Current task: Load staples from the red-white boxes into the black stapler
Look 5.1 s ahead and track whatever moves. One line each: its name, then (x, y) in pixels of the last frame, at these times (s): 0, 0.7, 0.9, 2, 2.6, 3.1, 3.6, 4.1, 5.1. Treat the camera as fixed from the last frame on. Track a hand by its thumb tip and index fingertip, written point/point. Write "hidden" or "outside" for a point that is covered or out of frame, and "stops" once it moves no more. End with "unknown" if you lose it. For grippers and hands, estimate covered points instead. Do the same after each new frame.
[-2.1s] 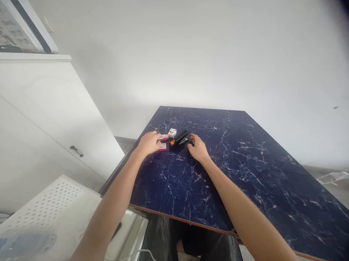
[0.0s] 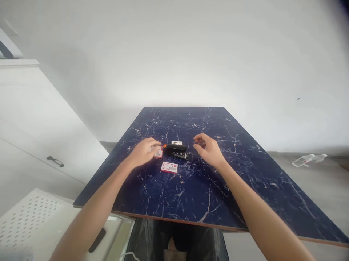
red-white staple box: (158, 151) (174, 149) (174, 151) (172, 147) (168, 159) stops
left hand: (160, 150)/(162, 147) (170, 152)/(175, 143) (169, 153)/(172, 148) (162, 146)/(168, 143) (160, 149)/(167, 146) (162, 151)/(166, 147) stops
right hand: (196, 145)/(194, 141) (179, 149)/(179, 143) (180, 149)/(179, 143) (181, 145)/(180, 146) (194, 146)/(192, 144) (187, 157)/(186, 155) (197, 146)/(194, 145) (197, 147)/(192, 141) (205, 148)/(203, 145)

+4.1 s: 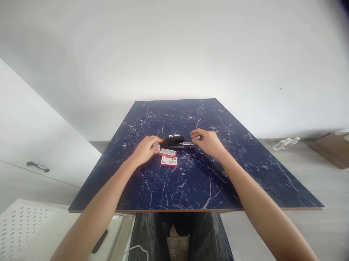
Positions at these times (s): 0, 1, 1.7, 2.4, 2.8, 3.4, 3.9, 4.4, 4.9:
red-white staple box: (168, 153) (168, 153) (168, 153) (168, 153) (168, 153) (186, 166) (189, 159) (174, 171) (173, 169)
red-white staple box: (156, 149) (156, 149) (156, 149) (156, 149) (155, 148) (154, 148) (166, 163) hidden hidden
left hand: (158, 144)/(162, 142) (159, 146)/(162, 142) (159, 146)/(162, 142) (161, 146)/(162, 137) (163, 149)/(165, 138) (157, 154)/(160, 143) (169, 176)/(178, 162) (175, 181)/(182, 149) (171, 181)/(178, 149)
right hand: (195, 139)/(190, 134) (202, 140)/(200, 137) (193, 144)/(190, 143) (198, 140)/(197, 131) (181, 151)/(184, 128) (184, 165)/(191, 161) (188, 163)/(192, 160) (175, 179)/(174, 170) (175, 178)/(174, 167)

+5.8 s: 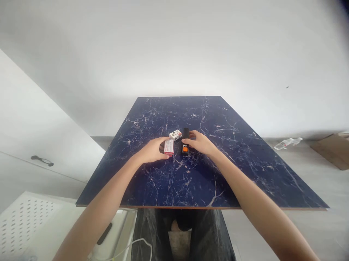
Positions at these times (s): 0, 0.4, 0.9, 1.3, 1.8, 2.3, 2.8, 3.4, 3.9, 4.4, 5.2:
black stapler with orange tab: (185, 141) (185, 143) (185, 141) (185, 143) (185, 142) (187, 142) (186, 141) (205, 135) (240, 126) stops
red-white staple box: (169, 146) (177, 146) (177, 146) (177, 146) (178, 146) (179, 146) (179, 145) (198, 137) (233, 126) (231, 127) (231, 127)
red-white staple box: (169, 154) (178, 155) (177, 155) (177, 153) (178, 155) (180, 155) (179, 154) (198, 147) (232, 134) (229, 135) (229, 135)
red-white staple box: (169, 152) (177, 153) (177, 152) (177, 151) (178, 152) (180, 152) (179, 151) (198, 144) (233, 131) (230, 132) (230, 132)
small white printed box: (175, 135) (174, 134) (177, 136) (177, 135) (176, 135) (178, 134) (178, 134) (195, 129) (229, 120) (226, 122) (226, 122)
left hand: (171, 157)/(173, 138) (179, 152)/(180, 133) (180, 149)/(180, 133) (183, 161)/(181, 130) (167, 129)/(167, 122) (174, 131)/(171, 122) (180, 157)/(177, 132) (197, 149)/(192, 126) (232, 137)/(224, 118) (173, 140)/(170, 132) (174, 140)/(170, 132)
right hand: (183, 140)/(186, 136) (183, 141)/(184, 138) (183, 142)/(185, 138) (184, 141)/(184, 137) (184, 141)/(184, 138) (185, 141)/(185, 138) (185, 141)/(185, 139) (204, 134)/(204, 133) (253, 123)/(252, 121) (176, 143)/(175, 136) (178, 142)/(175, 136)

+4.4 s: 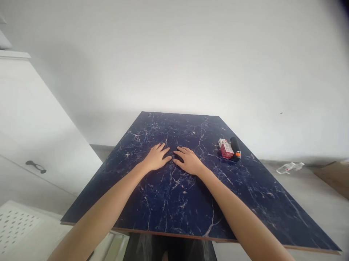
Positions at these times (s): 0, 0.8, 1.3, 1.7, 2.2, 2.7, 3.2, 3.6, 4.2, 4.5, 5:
black stapler with orange tab: (235, 149) (235, 149) (235, 149) (196, 146) (157, 143) (148, 141) (155, 144) (154, 145) stops
red-white staple box: (227, 149) (227, 149) (227, 149) (188, 146) (152, 144) (143, 143) (137, 139) (135, 139) (143, 142) (146, 139) (155, 147)
red-white staple box: (226, 157) (226, 157) (226, 157) (187, 155) (151, 153) (146, 152) (142, 152) stops
red-white staple box: (227, 154) (227, 154) (227, 154) (189, 152) (149, 150) (145, 149) (140, 148) stops
small white printed box: (222, 143) (222, 143) (222, 143) (186, 140) (153, 137) (145, 136) stops
left hand: (171, 156)/(169, 148) (172, 156)/(169, 148) (171, 152)/(170, 146) (141, 142)/(142, 140) (143, 144)/(146, 143) (148, 148)/(145, 139) (138, 142)/(138, 136) (138, 139)/(139, 136) (141, 141)/(142, 139) (142, 140)/(142, 137) (151, 147)/(151, 144)
right hand: (174, 159)/(173, 151) (176, 159)/(174, 152) (183, 151)/(181, 144) unknown

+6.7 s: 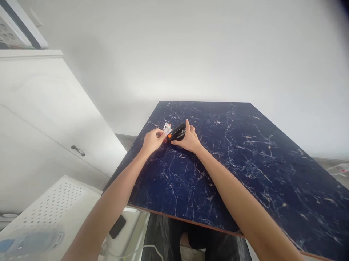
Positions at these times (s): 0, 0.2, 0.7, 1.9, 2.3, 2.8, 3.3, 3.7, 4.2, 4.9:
black stapler with orange tab: (177, 133) (175, 136) (173, 137) (177, 135) (216, 150) (224, 149) (221, 149) (224, 149) stops
red-white staple box: (166, 133) (167, 133) (156, 135) (159, 151) (181, 178) (187, 184) stops
red-white staple box: (164, 141) (164, 141) (164, 141) hidden (189, 160) (192, 164) (192, 164) (192, 164) (196, 164) (199, 163)
red-white staple box: (164, 137) (164, 137) (164, 137) (164, 137) (164, 137) (164, 137) (172, 157) (171, 157) (181, 152) (201, 144)
small white printed box: (167, 126) (167, 126) (167, 126) (173, 127) (187, 137) (193, 141) (193, 145) (193, 141) stops
left hand: (166, 135)/(165, 135) (167, 135)/(165, 133) (155, 133)/(155, 133) (170, 132)/(174, 129) (190, 145)/(192, 139) (189, 146)/(191, 137) (180, 151)/(188, 137) (179, 139)/(180, 137) (198, 173)/(193, 163) (200, 151)/(199, 138)
right hand: (172, 143)/(187, 120) (169, 145)/(182, 120) (168, 147)/(180, 122) (181, 141)/(181, 125) (214, 157)/(213, 150) (219, 159)/(216, 140) (217, 154)/(215, 141) (233, 146)/(229, 138) (224, 155)/(230, 157) (215, 154)/(212, 148)

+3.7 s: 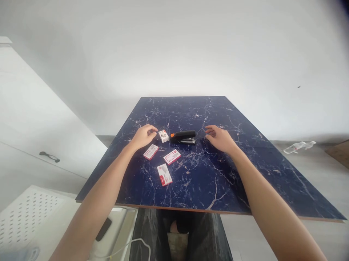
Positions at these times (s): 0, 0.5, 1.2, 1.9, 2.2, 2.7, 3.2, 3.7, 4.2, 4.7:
red-white staple box: (151, 152) (159, 146) (174, 136) (189, 138) (188, 137) (174, 133) (170, 139) (173, 142) (172, 129) (178, 133)
left hand: (157, 133)/(159, 132) (175, 163)/(171, 155) (172, 143)/(173, 130) (178, 139)/(180, 134) (181, 144)/(184, 132) (169, 132)/(171, 130) (166, 131)/(169, 132) (169, 134)/(173, 134) (165, 126)/(167, 123) (168, 128)/(172, 126)
right hand: (206, 136)/(204, 129) (197, 144)/(202, 146) (187, 144)/(185, 139) (186, 140)/(188, 130) (188, 137)/(192, 131) (195, 131)/(194, 129) (182, 144)/(181, 144) (179, 149)/(178, 148) (207, 127)/(212, 130) (193, 131)/(194, 141)

